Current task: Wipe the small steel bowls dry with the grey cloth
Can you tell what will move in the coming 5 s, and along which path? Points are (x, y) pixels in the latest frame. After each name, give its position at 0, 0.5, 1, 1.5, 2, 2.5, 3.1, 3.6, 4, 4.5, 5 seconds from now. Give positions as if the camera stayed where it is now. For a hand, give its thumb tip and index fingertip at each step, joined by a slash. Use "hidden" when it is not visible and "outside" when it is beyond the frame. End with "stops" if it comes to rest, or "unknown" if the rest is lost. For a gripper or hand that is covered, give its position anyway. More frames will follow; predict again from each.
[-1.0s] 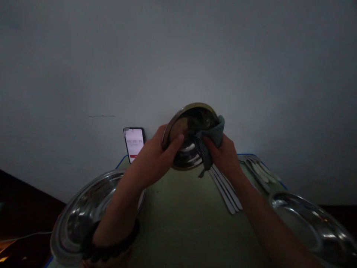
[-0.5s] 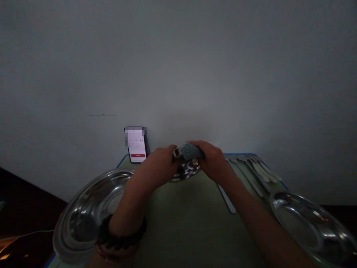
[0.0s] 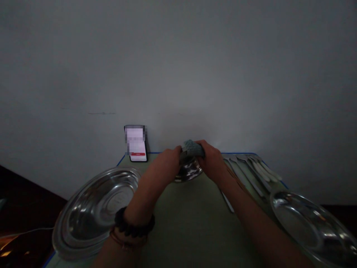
small steel bowl: (187, 165) (192, 153) (193, 154) (192, 155) stops
grey cloth: (192, 150) (211, 140) stops
left hand: (176, 159)/(181, 154) (177, 151)/(180, 138) (179, 151)/(186, 133) (179, 153)/(188, 134) stops
right hand: (198, 154)/(192, 146) (203, 143)/(205, 140) (203, 143)/(205, 140) (203, 144)/(205, 142) stops

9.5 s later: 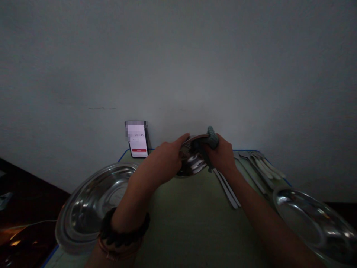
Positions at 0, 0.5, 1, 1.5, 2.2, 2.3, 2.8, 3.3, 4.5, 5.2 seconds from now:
small steel bowl: (193, 155) (193, 155) (193, 155) (193, 155) (192, 155) (192, 155) (204, 159) (206, 136) (188, 140) (189, 165)
grey cloth: (211, 139) (211, 139) (211, 140) (211, 140) (211, 140) (211, 140) (216, 137) (230, 128) (213, 133) (206, 135)
left hand: (181, 153)/(188, 134) (181, 153)/(188, 134) (182, 153)/(188, 134) (181, 153)/(188, 134) (181, 153)/(189, 134) (181, 153)/(188, 134) (195, 155)/(197, 141) (192, 142)/(193, 137) (176, 142)/(175, 133) (195, 145)/(199, 134)
right hand: (203, 143)/(205, 140) (202, 143)/(205, 140) (203, 143)/(205, 141) (202, 143)/(205, 140) (202, 143)/(204, 141) (202, 143)/(205, 140) (206, 141)/(210, 137) (218, 128)/(222, 126) (210, 132)/(208, 132) (199, 142)/(204, 139)

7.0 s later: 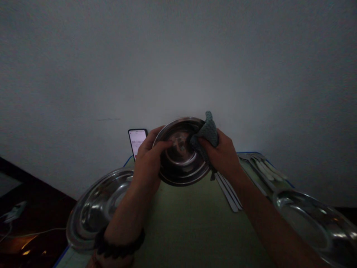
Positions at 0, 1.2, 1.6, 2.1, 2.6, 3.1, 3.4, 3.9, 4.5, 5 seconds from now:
small steel bowl: (182, 151) (183, 150) (181, 146) (186, 152) (189, 163) stops
left hand: (173, 140)/(170, 129) (173, 136)/(169, 128) (167, 135)/(160, 125) (178, 142)/(174, 124) (184, 145)/(189, 135) stops
right hand: (200, 137)/(201, 134) (200, 137)/(201, 135) (199, 136)/(197, 136) (200, 142)/(200, 137) (198, 145)/(199, 140) stops

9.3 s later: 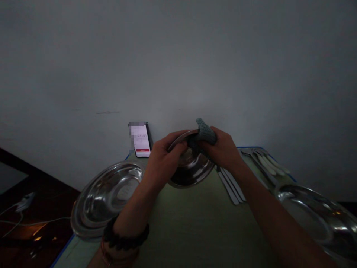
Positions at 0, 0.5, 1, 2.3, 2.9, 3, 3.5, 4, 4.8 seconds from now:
small steel bowl: (190, 159) (190, 159) (190, 159) (185, 133) (182, 154) (181, 153) (180, 140) (179, 159) (179, 166)
grey cloth: (204, 134) (204, 134) (204, 134) (200, 141) (211, 127) (210, 126) (205, 134) (202, 131) (198, 135)
left hand: (187, 142)/(194, 131) (188, 142)/(193, 132) (188, 143)/(194, 131) (176, 140)/(170, 123) (177, 136)/(183, 123) (178, 136)/(186, 120) (166, 134)/(158, 106) (176, 139)/(181, 128) (181, 145)/(185, 134)
right hand: (199, 140)/(199, 137) (198, 140)/(199, 137) (199, 141)/(199, 137) (195, 138)/(196, 134) (199, 134)/(200, 129) (198, 133)/(199, 129) (195, 134)/(197, 131) (195, 140)/(197, 137) (192, 144)/(194, 140)

